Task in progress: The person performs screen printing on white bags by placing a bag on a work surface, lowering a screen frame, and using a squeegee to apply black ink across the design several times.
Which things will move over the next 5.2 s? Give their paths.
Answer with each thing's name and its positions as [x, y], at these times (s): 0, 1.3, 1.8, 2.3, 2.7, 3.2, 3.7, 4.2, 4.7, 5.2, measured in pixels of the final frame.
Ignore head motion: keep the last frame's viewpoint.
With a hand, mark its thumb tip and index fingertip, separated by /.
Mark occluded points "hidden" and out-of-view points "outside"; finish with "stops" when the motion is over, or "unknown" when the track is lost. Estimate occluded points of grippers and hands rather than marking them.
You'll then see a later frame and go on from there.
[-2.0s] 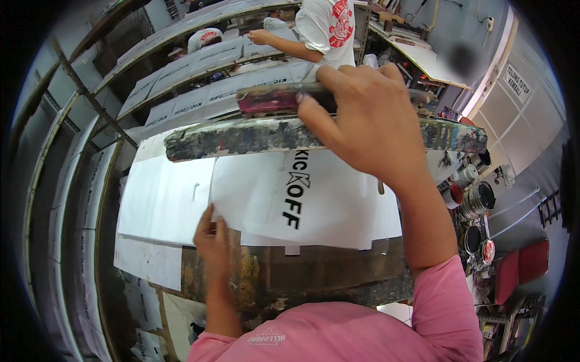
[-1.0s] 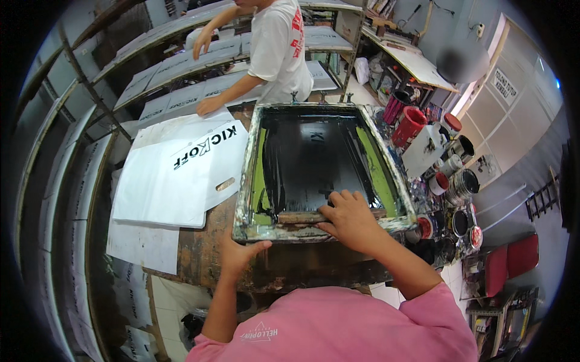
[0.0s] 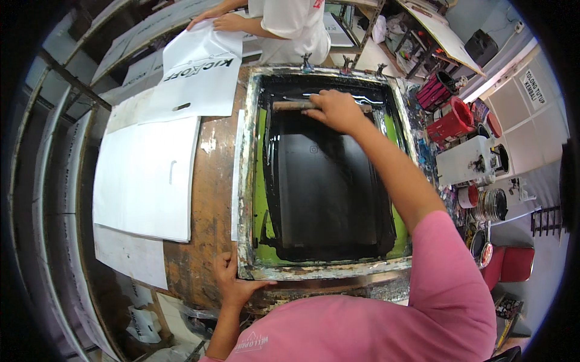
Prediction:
paint-stained screen printing frame: [328, 172] [409, 194] [432, 161] [420, 167] [402, 148] [407, 155] [344, 192] [332, 172] [328, 171] [327, 168]
wooden-handled squeegee: [322, 107] [412, 195] [447, 126] [446, 127] [435, 105] [438, 123] [359, 247] [335, 251] [325, 110] [329, 120]
white plastic bag: [335, 220] [335, 220] [335, 220] [330, 202] [234, 190] [168, 196] [168, 196] [168, 196] hidden hidden
left hand: [273, 282]/[242, 254] [263, 239]/[204, 195] [296, 248]/[259, 219] [244, 210]/[232, 195] [147, 211]/[138, 200] [191, 210]/[166, 185] [265, 269]/[215, 221] [273, 273]/[244, 243] [275, 280]/[242, 244] [277, 277]/[234, 241]
right hand: [306, 115]/[316, 104] [364, 214]/[396, 190] [407, 129]/[425, 109] [417, 120]/[429, 102] [417, 105]/[432, 99] [410, 130]/[432, 92] [335, 259]/[354, 224] [324, 264]/[324, 245] [310, 117]/[317, 106] [312, 127]/[323, 116]

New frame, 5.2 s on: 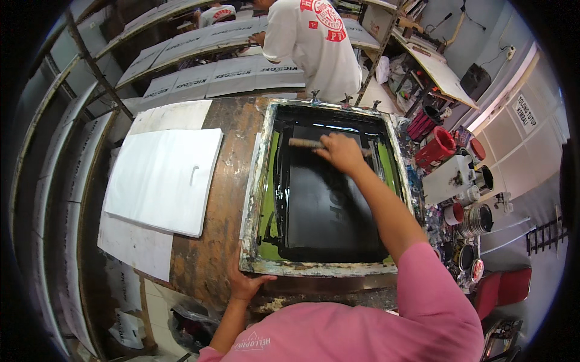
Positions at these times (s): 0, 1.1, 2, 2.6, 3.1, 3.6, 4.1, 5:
paint-stained screen printing frame: [326, 186] [368, 154] [380, 134] [358, 176] [335, 190] [327, 190] [325, 189] [359, 188]
wooden-handled squeegee: [330, 148] [381, 118] [388, 98] [366, 168] [331, 259] [324, 181] [324, 124] [364, 206]
white plastic bag: [345, 220] [345, 220] [306, 191] [205, 229] [205, 229] [205, 229] [205, 229] hidden
left hand: [275, 279]/[239, 244] [287, 253]/[255, 226] [206, 209]/[197, 195] [234, 228]/[207, 168] [274, 274]/[245, 237] [271, 283]/[242, 247] [273, 282]/[240, 247] [246, 236]/[205, 198]
right hand: [315, 152]/[325, 144] [373, 119]/[389, 116] [375, 93]/[390, 92] [360, 171]/[384, 117] [320, 272]/[323, 255] [314, 190]/[316, 173] [308, 127]/[317, 121] [341, 214]/[359, 199]

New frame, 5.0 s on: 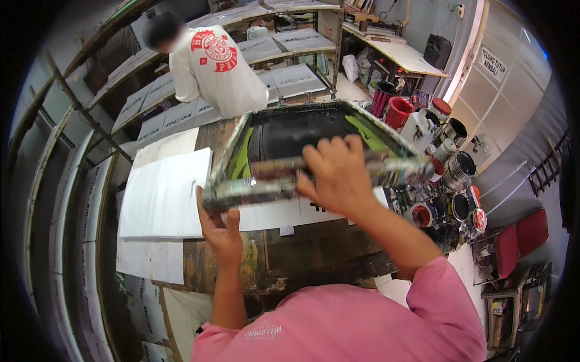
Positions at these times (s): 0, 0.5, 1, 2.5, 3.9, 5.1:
paint-stained screen printing frame: [313, 154] [301, 112] [310, 108] [302, 103] [311, 179] [314, 172]
wooden-handled squeegee: [317, 165] [300, 89] [306, 85] [304, 82] [318, 224] [323, 222]
white plastic bag: [290, 214] [290, 214] [290, 214] [227, 177] [170, 136] hidden
left hand: [234, 212]/[201, 193] [293, 240]/[259, 222] [287, 237]/[256, 222] [192, 210]/[175, 211] [272, 267]/[246, 243] [268, 255]/[237, 234]
right hand: [300, 175]/[312, 160] [284, 82]/[298, 88] [279, 79]/[295, 84] [277, 81]/[300, 77] [309, 238]/[305, 218] [309, 234]/[315, 217]

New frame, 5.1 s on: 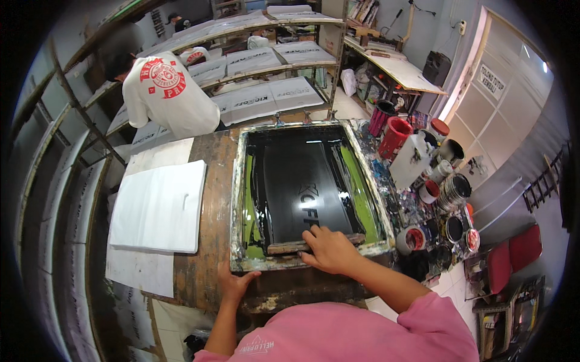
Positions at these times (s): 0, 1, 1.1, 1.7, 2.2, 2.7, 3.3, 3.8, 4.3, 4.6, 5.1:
paint-stained screen printing frame: [308, 192] [284, 120] [284, 119] [291, 115] [281, 111] [273, 108] [276, 111] [305, 184] [306, 198] stops
wooden-handled squeegee: [315, 243] [285, 95] [284, 94] [288, 91] [292, 87] [290, 83] [290, 87] [319, 217] [313, 246] [299, 178] [295, 144]
white plastic bag: [287, 179] [287, 179] [287, 179] [294, 193] [287, 201] [258, 197] [179, 207] [134, 164] stops
left hand: [259, 273]/[229, 250] [266, 251]/[237, 237] [261, 250]/[234, 237] [236, 236]/[230, 234] [235, 205]/[235, 215] [182, 215]/[190, 222] [124, 213]/[111, 217] [245, 253]/[217, 223] [261, 282]/[236, 262] [262, 288]/[236, 262] [263, 289]/[226, 261]
right hand: [301, 256]/[308, 239] [280, 91]/[306, 96] [281, 90]/[306, 97] [278, 89]/[302, 91] [284, 87]/[301, 79] [284, 87]/[301, 74] [283, 86]/[302, 77] [304, 228]/[311, 202] [301, 258]/[301, 239] [290, 188]/[291, 175] [281, 148]/[289, 142]

